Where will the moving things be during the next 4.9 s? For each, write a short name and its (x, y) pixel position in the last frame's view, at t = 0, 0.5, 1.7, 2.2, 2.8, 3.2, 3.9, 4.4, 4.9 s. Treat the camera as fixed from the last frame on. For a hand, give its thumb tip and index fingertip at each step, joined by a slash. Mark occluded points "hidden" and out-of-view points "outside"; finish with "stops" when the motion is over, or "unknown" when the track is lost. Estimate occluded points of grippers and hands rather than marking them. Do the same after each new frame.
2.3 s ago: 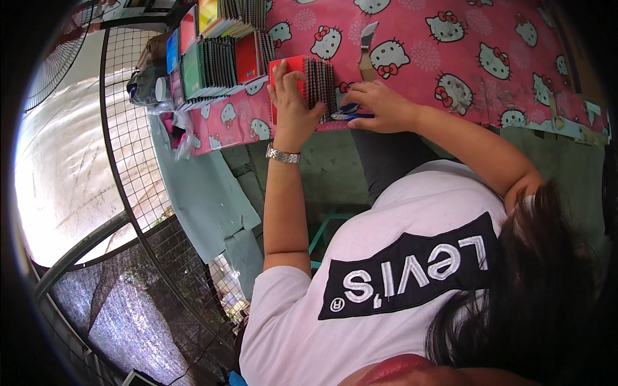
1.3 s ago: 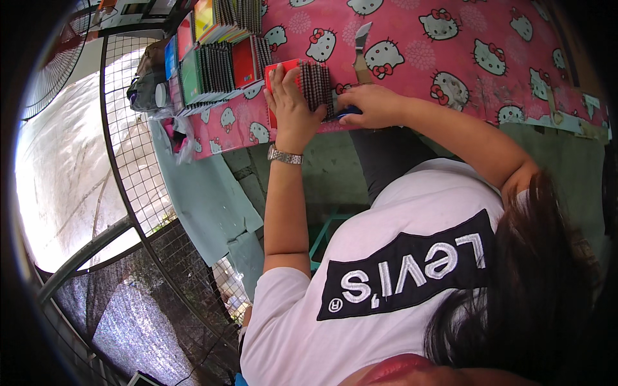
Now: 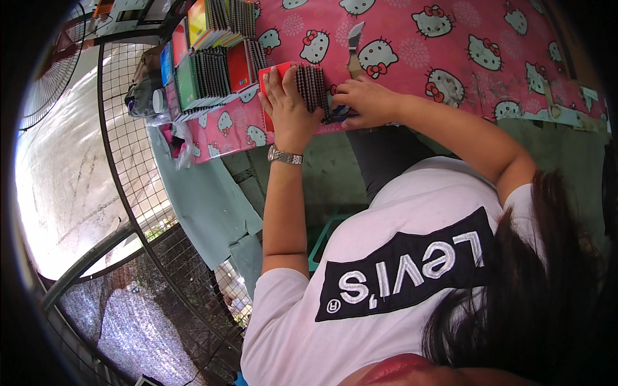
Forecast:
stack of red spiral notebooks: (293, 96) (292, 94) (291, 95) (291, 95) (290, 95) (291, 95) (295, 106) (208, 72) (224, 64)
blue-handled pliers: (339, 113) (338, 112) (338, 112) (335, 115) (335, 113) (347, 101) (370, 79) stops
left hand: (317, 108)/(294, 67) (318, 108)/(295, 68) (316, 108)/(290, 68) (316, 108)/(294, 68) (315, 108)/(291, 67) (315, 106)/(287, 67) (275, 121)/(286, 109) (193, 88)/(197, 77) (207, 75)/(200, 63)
right hand: (344, 120)/(335, 106) (347, 121)/(336, 105) (346, 120)/(340, 103) (348, 124)/(341, 109) (348, 121)/(339, 105) (341, 117)/(344, 105) (301, 93)/(315, 91) (211, 66)/(250, 45) (345, 68)/(341, 53)

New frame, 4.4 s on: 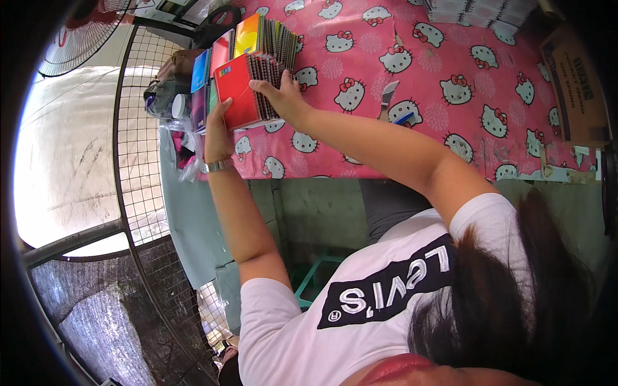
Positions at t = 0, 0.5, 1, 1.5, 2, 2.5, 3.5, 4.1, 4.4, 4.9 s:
stack of red spiral notebooks: (247, 91) (261, 87) stops
open cardboard box: (577, 85) (577, 85) (590, 108) (586, 132) (578, 117) hidden hidden (591, 101) (586, 99) hidden
green plastic stool: hidden hidden hidden hidden hidden (420, 221) (410, 254) (374, 240) stops
left hand: (230, 103)/(234, 93) (242, 93)/(238, 79) (374, 195)/(375, 191) (379, 209)/(376, 204) (398, 213)/(391, 207) (433, 225)/(421, 214) (393, 256)/(371, 238) (436, 217)/(430, 210) (423, 230)/(417, 226) (379, 154)/(372, 147)
right hand: (256, 87)/(290, 76) (378, 120)/(376, 106) unknown

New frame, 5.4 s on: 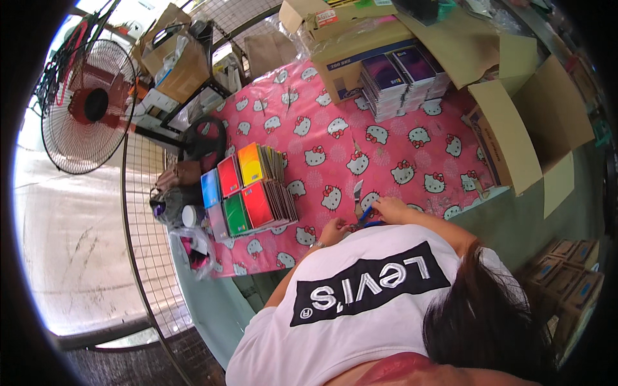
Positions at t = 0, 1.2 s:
blue-handled pliers: (366, 219) (318, 8)
left hand: (348, 226)/(345, 222) (335, 195)/(336, 194)
right hand: (380, 217)/(377, 209) outside

